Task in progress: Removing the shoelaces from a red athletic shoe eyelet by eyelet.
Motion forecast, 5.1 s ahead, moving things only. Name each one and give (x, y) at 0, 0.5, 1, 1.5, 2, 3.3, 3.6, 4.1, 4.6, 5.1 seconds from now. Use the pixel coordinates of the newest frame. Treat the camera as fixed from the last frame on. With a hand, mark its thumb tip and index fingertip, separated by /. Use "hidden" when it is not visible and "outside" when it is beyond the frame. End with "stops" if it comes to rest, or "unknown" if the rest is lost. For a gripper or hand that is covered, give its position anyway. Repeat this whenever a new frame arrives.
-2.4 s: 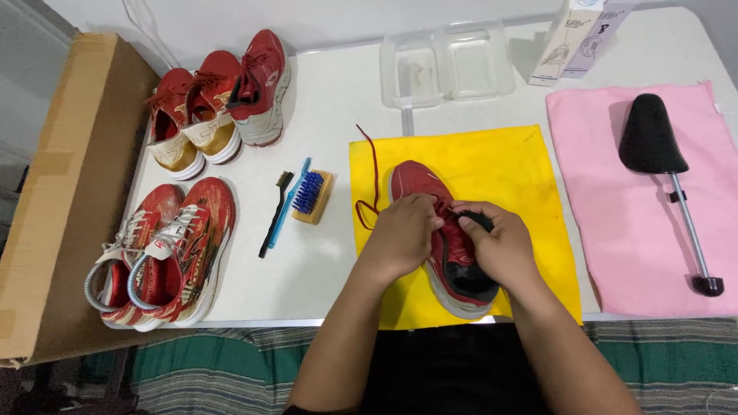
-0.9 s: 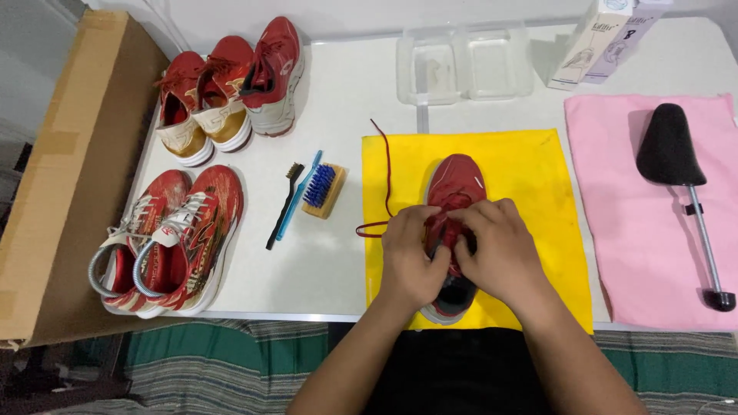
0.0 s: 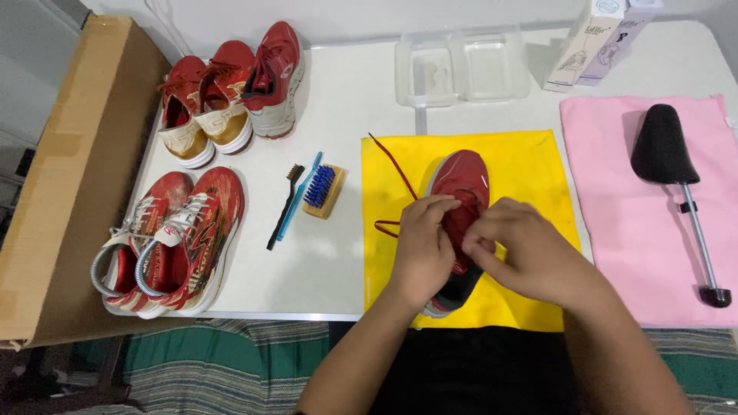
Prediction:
red shoelace: (461, 219) (496, 227) (515, 224) (517, 212) (448, 210) stops
left hand: (438, 226)/(457, 203) (434, 227)/(452, 199) (435, 221)/(447, 195) (442, 218)/(435, 192) (444, 218)/(435, 204) (443, 207)/(441, 206) (447, 210)/(445, 207) (443, 215)/(436, 199) (443, 214)/(440, 204) (443, 213)/(440, 211)
right hand: (472, 249)/(480, 257) (517, 291)/(536, 297) (559, 262)/(543, 252) (580, 221)/(589, 221) (452, 215)/(453, 209) (453, 215)/(457, 225) (455, 215)/(457, 224) (448, 215)/(448, 213) (450, 219)/(454, 219) (450, 214)/(454, 224)

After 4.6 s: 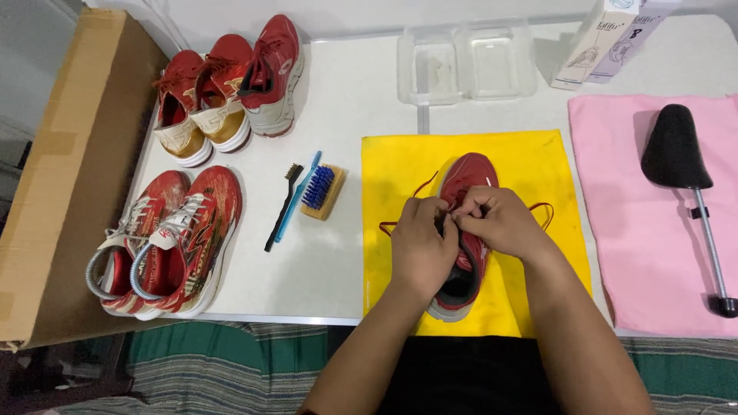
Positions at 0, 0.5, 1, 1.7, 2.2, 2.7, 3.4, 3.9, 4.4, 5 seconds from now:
red athletic shoe with grey sole: (465, 237) (465, 238) (462, 237) (457, 236) (471, 236) (468, 236) (460, 236) (468, 236) (449, 237) (464, 236)
red shoelace: (451, 211) (452, 211) (448, 209) (501, 219) (508, 228) (491, 217) (459, 201) (465, 204) (414, 207) (401, 213)
left hand: (447, 217)/(443, 206) (446, 216)/(444, 213) (441, 212)/(442, 209) (425, 215)/(425, 208) (459, 221)/(475, 196) (465, 219)/(468, 207) (433, 188)/(436, 182) (465, 206)/(465, 207) (353, 153)/(352, 145) (455, 209)/(459, 214)
right hand: (453, 221)/(458, 221) (453, 216)/(458, 227) (450, 211)/(462, 225) (529, 209)/(524, 234) (534, 231)/(568, 196) (470, 257)/(497, 217) (485, 256)/(500, 221) (482, 258)/(495, 220) (483, 257)/(501, 219) (477, 258)/(491, 219)

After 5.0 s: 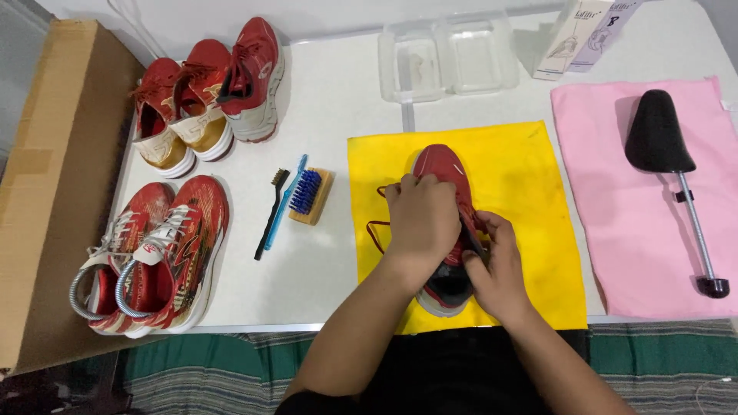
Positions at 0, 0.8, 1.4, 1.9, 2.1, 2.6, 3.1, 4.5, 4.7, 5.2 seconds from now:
red shoelace: (390, 213) (397, 216) (374, 222) (410, 206) (367, 218) (380, 221) (376, 218) (387, 210) (346, 207) (374, 221)
left hand: (444, 206)/(448, 211) (359, 181)/(354, 169) (449, 209)/(442, 208) (407, 191)/(398, 174) (449, 204)/(449, 178) (455, 208)/(455, 193) (448, 202)/(446, 207) (352, 178)/(344, 164) (401, 195)/(393, 169) (445, 200)/(452, 193)
right hand: (467, 254)/(480, 214) (467, 255)/(480, 215) (468, 257)/(481, 216) (472, 254)/(484, 213) (469, 253)/(480, 213) (471, 253)/(478, 213) (463, 245)/(470, 189) (479, 236)/(464, 196) (477, 237)/(461, 195) (479, 238)/(467, 199)

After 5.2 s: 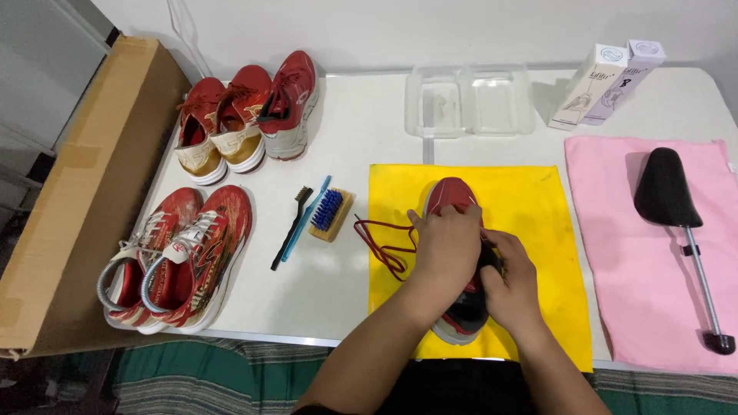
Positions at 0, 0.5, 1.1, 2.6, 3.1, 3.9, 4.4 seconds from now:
red athletic shoe with grey sole: (459, 263) (459, 265) (460, 260) (470, 260) stops
red shoelace: (390, 242) (386, 237) (390, 233) (499, 248) (539, 227) (475, 230) (483, 231)
left hand: (459, 228)/(466, 223) (475, 210)/(473, 211) (493, 209)/(504, 198) (470, 248)/(461, 227) (469, 245)/(462, 227) (462, 241)/(461, 216) (480, 257)/(466, 226)
right hand: (490, 268)/(481, 230) (488, 267)/(478, 230) (484, 224)/(477, 220) (557, 292)/(572, 301) (653, 206)/(642, 193) (472, 226)/(478, 226) (495, 232)/(494, 229)

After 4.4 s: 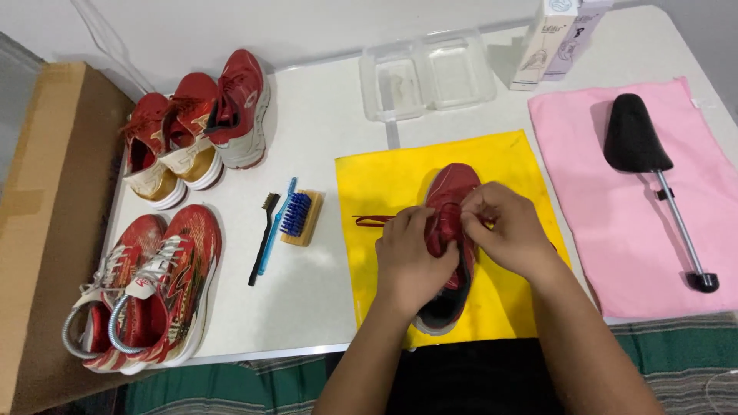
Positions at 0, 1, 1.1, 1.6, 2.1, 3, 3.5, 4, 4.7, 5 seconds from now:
red athletic shoe with grey sole: (447, 247) (443, 245) (447, 244) (445, 249) (445, 246) (463, 239) (469, 238) (430, 237) (415, 244) (422, 245)
red shoelace: (453, 214) (490, 233) (465, 211) (438, 215) (448, 205) hidden hidden (498, 200) (557, 211) (563, 210)
left hand: (452, 243)/(435, 213) (416, 235)/(415, 202) (428, 238)/(426, 199) (427, 236)/(423, 202) (416, 229)/(426, 202) (446, 246)/(450, 213) (450, 251)/(457, 214) (408, 230)/(430, 202) (415, 214)/(413, 205) (415, 206)/(417, 203)
right hand: (465, 215)/(464, 211) (501, 212)/(519, 191) (476, 223)/(499, 199) (440, 219)/(444, 218) (456, 213)/(474, 231) unknown

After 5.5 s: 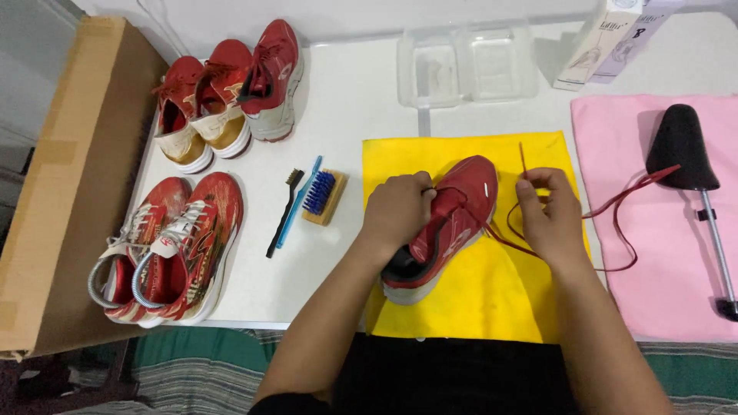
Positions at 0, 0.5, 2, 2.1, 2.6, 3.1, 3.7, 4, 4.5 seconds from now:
red athletic shoe with grey sole: (444, 228) (462, 243) (460, 243) (460, 243) (467, 248) (465, 248) (460, 230) (456, 244) (410, 218)
red shoelace: (571, 219) (566, 220) (561, 220) (561, 221) (558, 221) (495, 163) (551, 227) stops
left hand: (430, 190)/(431, 190) (444, 214)/(457, 207) (467, 207)/(468, 198) (468, 207)/(468, 197) (461, 206)/(453, 205) (346, 152)/(346, 146) (536, 306)/(504, 239) (484, 314)/(464, 271) (344, 239)/(368, 241)
right hand: (521, 186)/(529, 179) (482, 262)/(496, 231) (476, 254)/(488, 197) (478, 256)/(488, 199) (494, 245)/(474, 198) (513, 230)/(527, 195) (613, 253)/(609, 232) (565, 271)/(570, 252) (550, 272)/(555, 252)

